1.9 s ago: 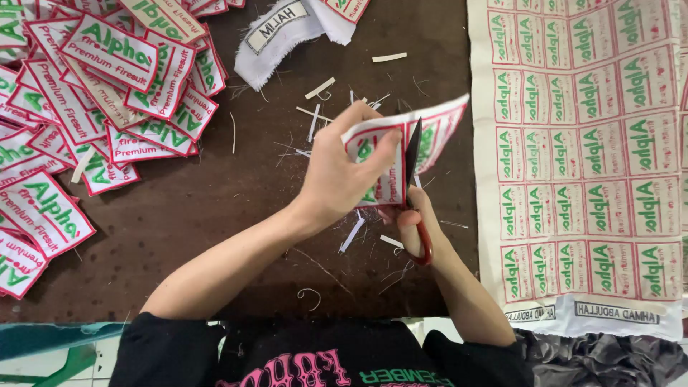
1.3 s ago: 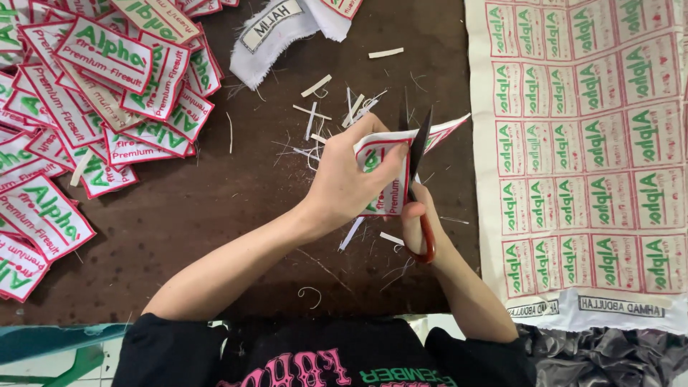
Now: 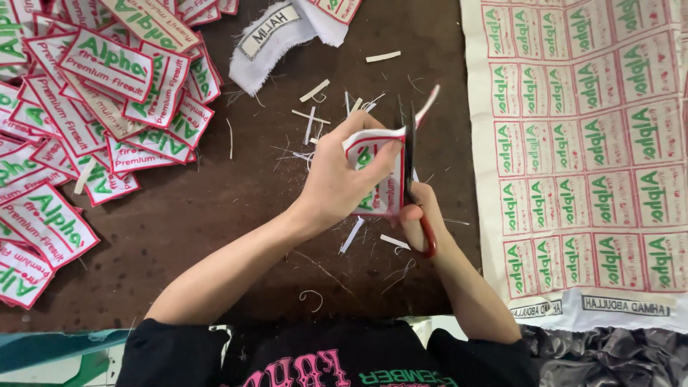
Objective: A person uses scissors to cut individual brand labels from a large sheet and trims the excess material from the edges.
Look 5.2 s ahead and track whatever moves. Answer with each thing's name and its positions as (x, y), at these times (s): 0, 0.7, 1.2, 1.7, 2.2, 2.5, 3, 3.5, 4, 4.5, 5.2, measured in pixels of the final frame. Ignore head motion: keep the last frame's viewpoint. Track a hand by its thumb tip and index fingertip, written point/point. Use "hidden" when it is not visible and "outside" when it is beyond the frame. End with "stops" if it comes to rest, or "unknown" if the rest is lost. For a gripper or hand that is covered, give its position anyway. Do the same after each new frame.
red-handled scissors: (411, 185) (412, 186) (406, 182) (409, 178) (426, 174) (448, 166) (492, 142) (408, 173) (398, 176) (404, 178) (404, 175)
large Alpha label: (377, 173) (377, 173) (374, 174) (377, 177) (369, 172) (373, 190) (392, 159) (333, 134) (332, 122) (341, 131) (343, 134)
small Alpha label: (426, 109) (437, 131) (414, 111) (394, 114) (342, 123) stops
left hand: (394, 147)/(388, 141) (397, 146)/(394, 141) (393, 147)/(390, 141) (398, 151)/(396, 144) (388, 148)/(391, 135) (395, 184)/(393, 174) (435, 232)/(450, 151) (377, 135)/(374, 136) (381, 122)/(376, 119) (399, 129)/(391, 125) (393, 137)/(390, 137)
right hand: (412, 212)/(389, 212) (425, 197)/(383, 190) (418, 211)/(382, 207) (399, 185)/(370, 198) (436, 204)/(389, 202) (397, 174)/(395, 167) (432, 152)/(429, 154) (410, 204)/(382, 198) (410, 210)/(367, 199) (414, 207)/(379, 198) (413, 208)/(377, 200)

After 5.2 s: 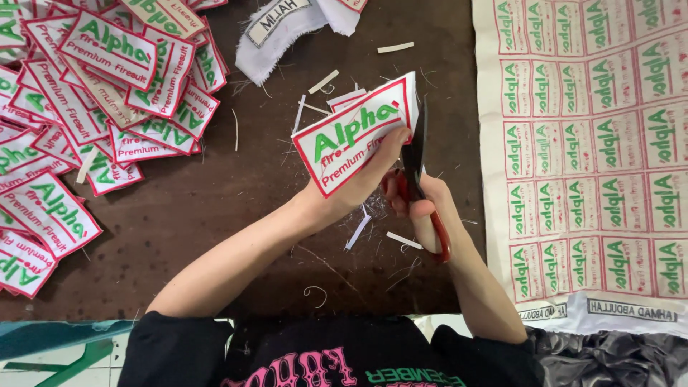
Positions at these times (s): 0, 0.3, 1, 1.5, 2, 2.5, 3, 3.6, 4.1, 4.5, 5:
red-handled scissors: (415, 175) (414, 174) (420, 178) (427, 176) (428, 170) (414, 174) (417, 176) (414, 174) (415, 174) (416, 175) (419, 178)
large Alpha label: (355, 132) (352, 133) (370, 153) (379, 163) (358, 146) (352, 96) (369, 100) (363, 98) (372, 110) (373, 108) (379, 115)
left hand: (407, 137)/(404, 136) (406, 139)/(403, 135) (416, 150)/(416, 149) (409, 150)/(416, 145) (402, 130)/(415, 121) (384, 119)/(388, 131) (389, 131)/(390, 138) (392, 137)/(396, 136) (395, 143)/(403, 139) stops
right hand: (425, 210)/(386, 199) (424, 213)/(388, 208) (433, 211)/(393, 208) (439, 213)/(395, 201) (447, 199)/(403, 215) (431, 201)/(393, 195) (428, 209)/(402, 203) (425, 213)/(408, 216) (421, 213)/(407, 212) (417, 211)/(403, 205) (422, 213)/(404, 207)

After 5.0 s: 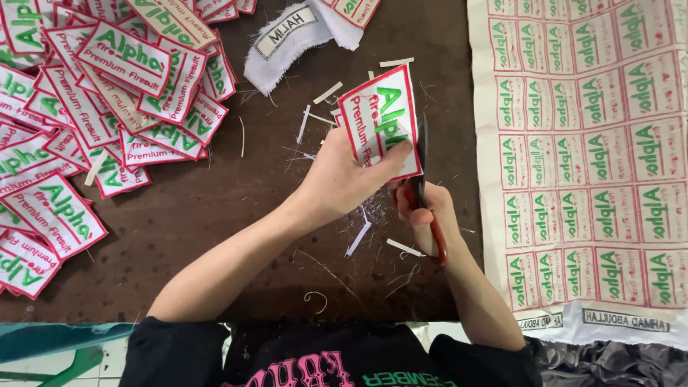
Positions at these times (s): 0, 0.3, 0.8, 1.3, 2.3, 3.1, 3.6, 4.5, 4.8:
large Alpha label: (383, 124) (388, 131) (386, 144) (389, 147) (398, 160) (391, 172) (394, 178) (389, 174) (394, 184)
left hand: (401, 154)/(407, 149) (402, 157)/(408, 150) (397, 151)/(400, 146) (403, 153)/(406, 145) (416, 164)/(419, 164) (409, 155)/(406, 150) (410, 161)/(408, 158) (406, 156)/(404, 151) (413, 168)/(411, 163)
right hand: (423, 218)/(405, 213) (426, 215)/(406, 214) (418, 215)/(403, 216) (419, 217)/(402, 220) (435, 224)/(407, 221) (428, 224)/(399, 221) (426, 224)/(389, 215) (426, 228)/(394, 202) (435, 224)/(394, 214)

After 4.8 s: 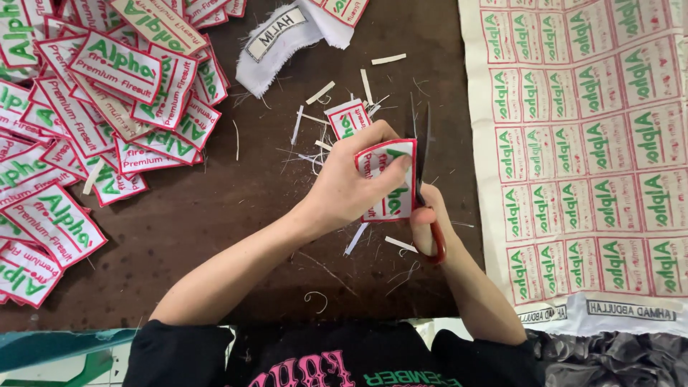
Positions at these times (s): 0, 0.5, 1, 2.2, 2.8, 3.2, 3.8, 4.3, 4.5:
red-handled scissors: (419, 184) (449, 165) (431, 174) (417, 182) (423, 171) (440, 163) (452, 146) (440, 139) (442, 112)
large Alpha label: (386, 181) (389, 167) (362, 114) (355, 111) (297, 84) hidden hidden hidden hidden
small Alpha label: (353, 127) (353, 127) (353, 127) (353, 127) (353, 127) (353, 127) (352, 132) (361, 125) (370, 142)
left hand: (404, 163)/(402, 158) (398, 154)/(400, 146) (383, 138)/(391, 136) (380, 143)/(381, 152) (340, 124)/(332, 115) (252, 55)/(211, 52) (337, 122)/(327, 96) (367, 89)/(372, 81) (380, 110)/(389, 107)
right hand: (429, 219)/(390, 210) (405, 178)/(401, 197) (426, 200)/(405, 194) (418, 208)/(423, 218) (430, 187)/(408, 202) (456, 172)/(428, 199) (465, 154)/(430, 186) (429, 152)/(414, 171) (409, 128)/(419, 137)

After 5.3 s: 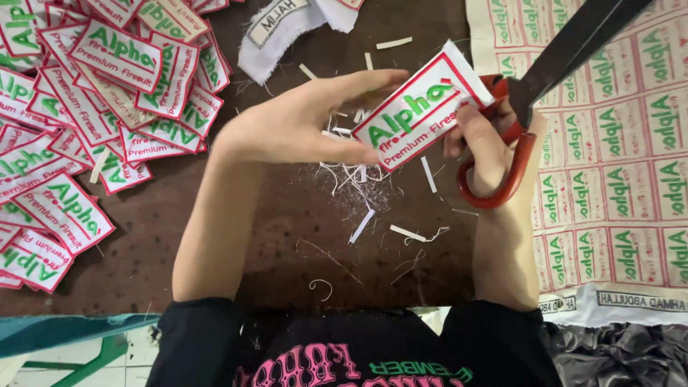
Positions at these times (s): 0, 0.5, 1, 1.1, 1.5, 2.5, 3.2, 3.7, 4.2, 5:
red-handled scissors: (521, 99) (451, 120) (418, 158) (416, 158) (407, 159) (389, 153) (389, 152) (388, 148) stops
small Alpha label: (421, 110) (357, 115) (318, 120) (317, 121) (304, 126) (280, 123) (286, 122) (286, 119) (294, 125) (298, 128)
left hand: (380, 161)/(406, 74) (372, 112)/(338, 127) (340, 112)/(313, 122) (339, 113)/(317, 126) (330, 116)/(312, 134) (318, 110)/(298, 126) (334, 101)/(285, 112) (331, 98)/(292, 115) (340, 104)/(301, 115) (346, 103)/(307, 120)
right hand: (467, 102)/(468, 103) (437, 137)/(421, 156) (436, 190)/(406, 187) (434, 188)/(409, 191) (421, 191)/(411, 193) (407, 189)/(401, 194) (406, 188)/(401, 190) (399, 184)/(404, 190) (397, 180)/(397, 188) (394, 180)/(383, 181)

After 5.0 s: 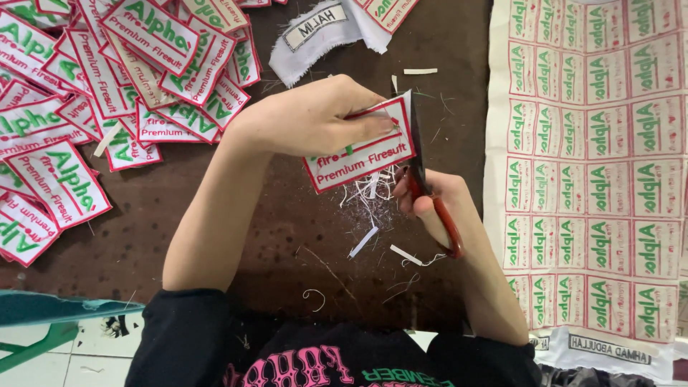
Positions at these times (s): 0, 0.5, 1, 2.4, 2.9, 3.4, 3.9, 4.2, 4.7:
red-handled scissors: (417, 168) (419, 171) (421, 173) (423, 176) (450, 167) (471, 164) (511, 153) (504, 157) (537, 153)
small Alpha label: (358, 143) (359, 150) (360, 156) (366, 174) (373, 169) (379, 184) (405, 167) (407, 175) (443, 125)
left hand: (389, 123)/(349, 133) (387, 129)/(346, 132) (388, 135)/(369, 159) (386, 147)/(382, 172) (392, 139)/(387, 167) (403, 161)/(391, 181) (388, 175)/(392, 166) (398, 173)/(396, 169) (465, 160)/(464, 154)
right hand: (425, 206)/(402, 202) (430, 206)/(401, 199) (427, 211)/(400, 203) (428, 210)/(412, 210) (470, 196)/(409, 208) (423, 183)/(416, 195) (461, 168)/(450, 170) (455, 172)/(445, 167) (475, 160)/(465, 156)

